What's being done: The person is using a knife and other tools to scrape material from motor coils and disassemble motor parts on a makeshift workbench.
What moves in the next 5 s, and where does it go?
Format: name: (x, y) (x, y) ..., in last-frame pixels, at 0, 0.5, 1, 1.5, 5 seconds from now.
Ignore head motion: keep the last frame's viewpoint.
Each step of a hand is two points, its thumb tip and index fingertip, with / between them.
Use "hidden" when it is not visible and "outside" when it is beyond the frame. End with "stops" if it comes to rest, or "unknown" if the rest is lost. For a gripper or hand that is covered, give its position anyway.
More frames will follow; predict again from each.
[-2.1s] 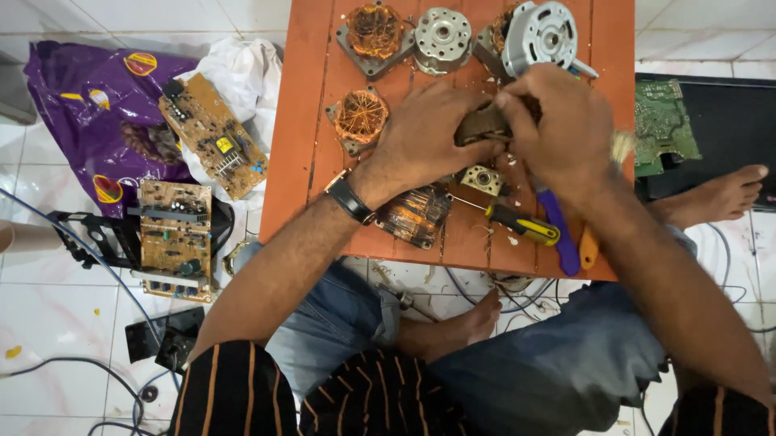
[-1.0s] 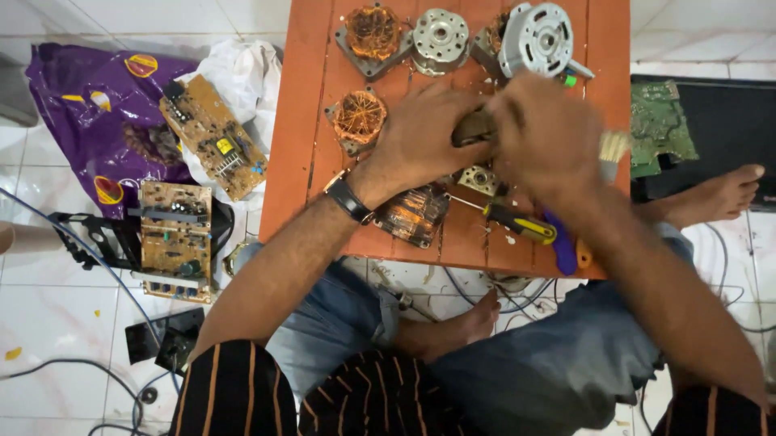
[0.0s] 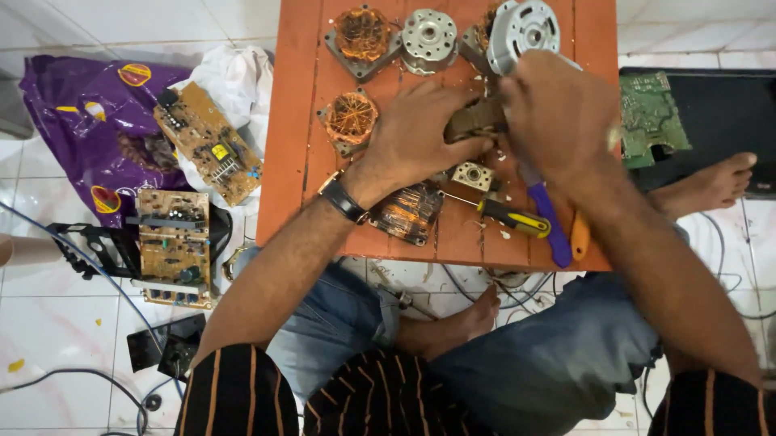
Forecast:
small dark green piece of sandpaper: hidden (498, 111) (496, 102) (532, 96) hidden
left hand: (486, 142)/(472, 120) (488, 145)/(475, 119) (481, 146)/(475, 110) (484, 149)/(478, 107) (373, 282)/(365, 257)
right hand: (507, 83)/(526, 86) (485, 109)/(497, 109) (493, 97)/(505, 100) (536, 84)/(537, 82) unknown

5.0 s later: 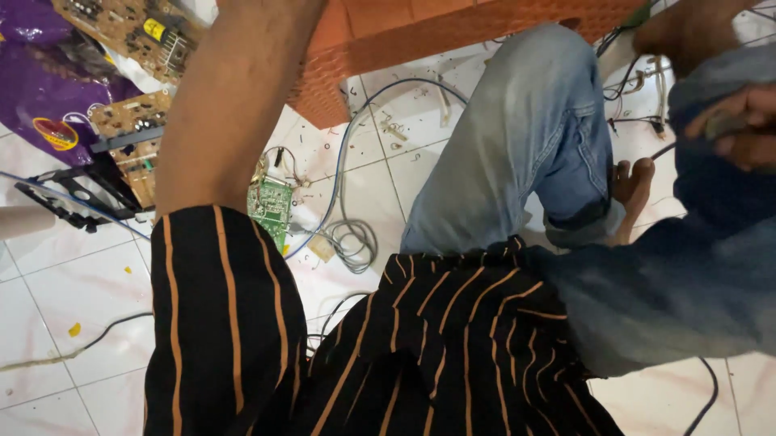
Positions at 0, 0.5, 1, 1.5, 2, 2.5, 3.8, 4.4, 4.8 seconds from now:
small dark green piece of sandpaper: hidden (707, 226) (698, 108) outside outside outside outside outside outside

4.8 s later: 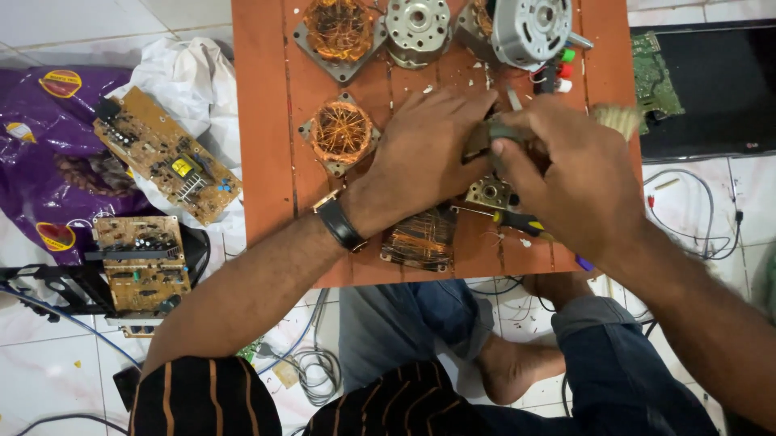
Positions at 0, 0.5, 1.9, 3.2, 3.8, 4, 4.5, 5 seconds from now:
left hand: (487, 156)/(495, 101) (483, 154)/(491, 95) (483, 154)/(481, 64) (496, 165)/(499, 103) (482, 165)/(492, 125) (489, 162)/(508, 109) (485, 166)/(494, 122) (491, 169)/(498, 109)
right hand: (505, 149)/(510, 135) (498, 137)/(499, 128) (495, 134)/(500, 126) (504, 111)/(508, 105) (510, 124)/(522, 106) (523, 127)/(544, 101) (515, 136)/(537, 119) (532, 123)/(546, 117)

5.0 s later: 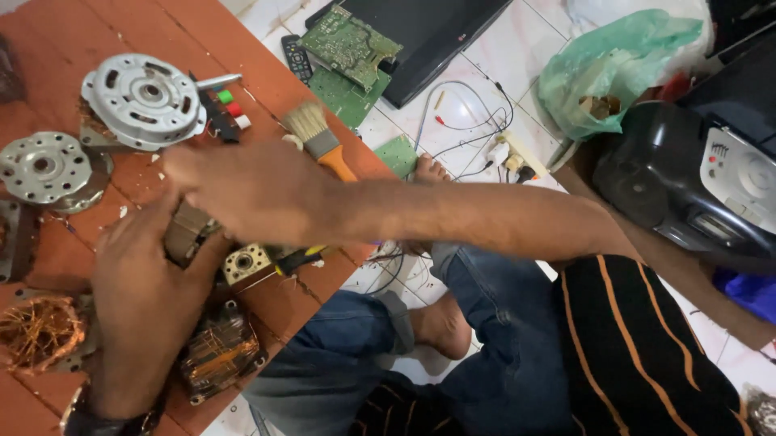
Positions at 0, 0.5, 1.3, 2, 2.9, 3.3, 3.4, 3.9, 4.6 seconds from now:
left hand: (226, 237)/(183, 187) (226, 239)/(190, 188) (222, 235)/(157, 187) (220, 241)/(162, 192) stops
right hand: (191, 195)/(196, 181) (187, 214)/(176, 199) (187, 216)/(177, 202) (186, 213)/(185, 202) (179, 217)/(171, 214) (176, 210)/(171, 197) (181, 220)/(173, 216) (184, 222)/(171, 214) (222, 222)/(190, 185)

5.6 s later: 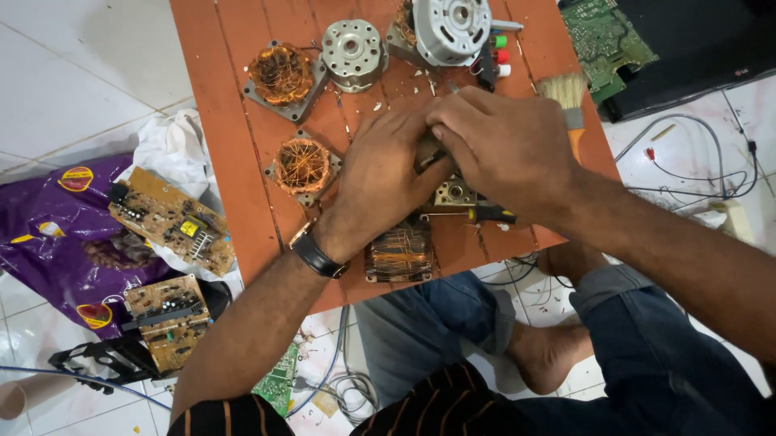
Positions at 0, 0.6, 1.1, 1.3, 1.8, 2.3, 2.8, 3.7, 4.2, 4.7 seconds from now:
brown laminated motor core: (428, 148) (428, 149) (425, 153) (443, 141) (427, 151) stops
right hand: (444, 127)/(441, 119) (448, 133)/(448, 128) (448, 134)/(449, 134) (466, 113)/(464, 109) (447, 131)/(449, 132) (448, 154)/(446, 129) (447, 150)/(445, 134) (453, 143)/(448, 132) (449, 147)/(444, 136) (450, 149)/(447, 134)

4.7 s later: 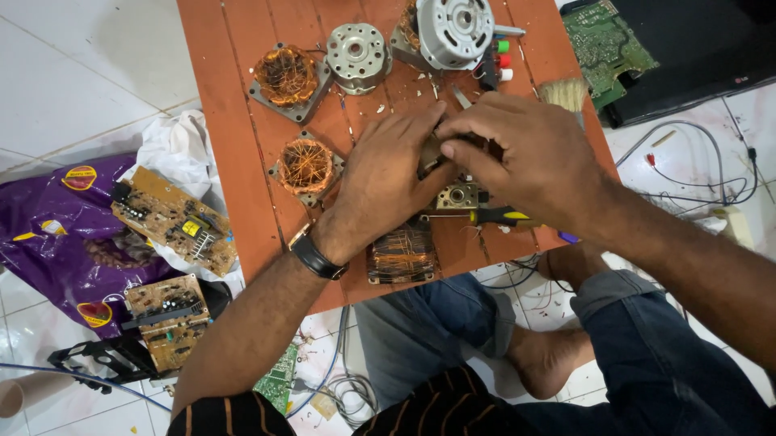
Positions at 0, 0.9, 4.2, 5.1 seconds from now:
small dark green piece of sandpaper: (458, 139) (456, 139) (505, 125) (505, 125)

